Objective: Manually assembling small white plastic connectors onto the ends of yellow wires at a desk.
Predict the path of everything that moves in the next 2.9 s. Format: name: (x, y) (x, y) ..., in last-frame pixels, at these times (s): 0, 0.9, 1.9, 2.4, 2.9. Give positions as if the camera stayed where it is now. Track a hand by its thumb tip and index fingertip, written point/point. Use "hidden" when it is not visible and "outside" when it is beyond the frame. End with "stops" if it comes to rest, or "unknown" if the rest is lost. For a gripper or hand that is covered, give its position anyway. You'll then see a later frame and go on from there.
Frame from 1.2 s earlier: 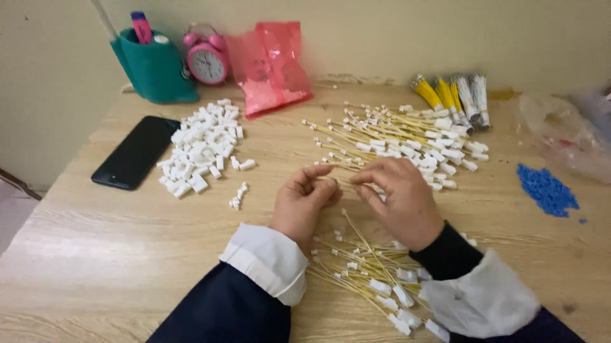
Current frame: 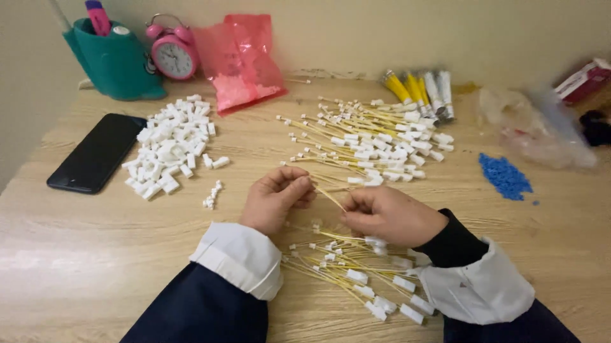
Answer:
left hand: (308, 181)/(307, 175) (314, 191)/(315, 186) unknown
right hand: (343, 219)/(343, 222) (539, 135)/(532, 135) (504, 127)/(502, 130) (490, 180)/(485, 177) (488, 204)/(476, 204)

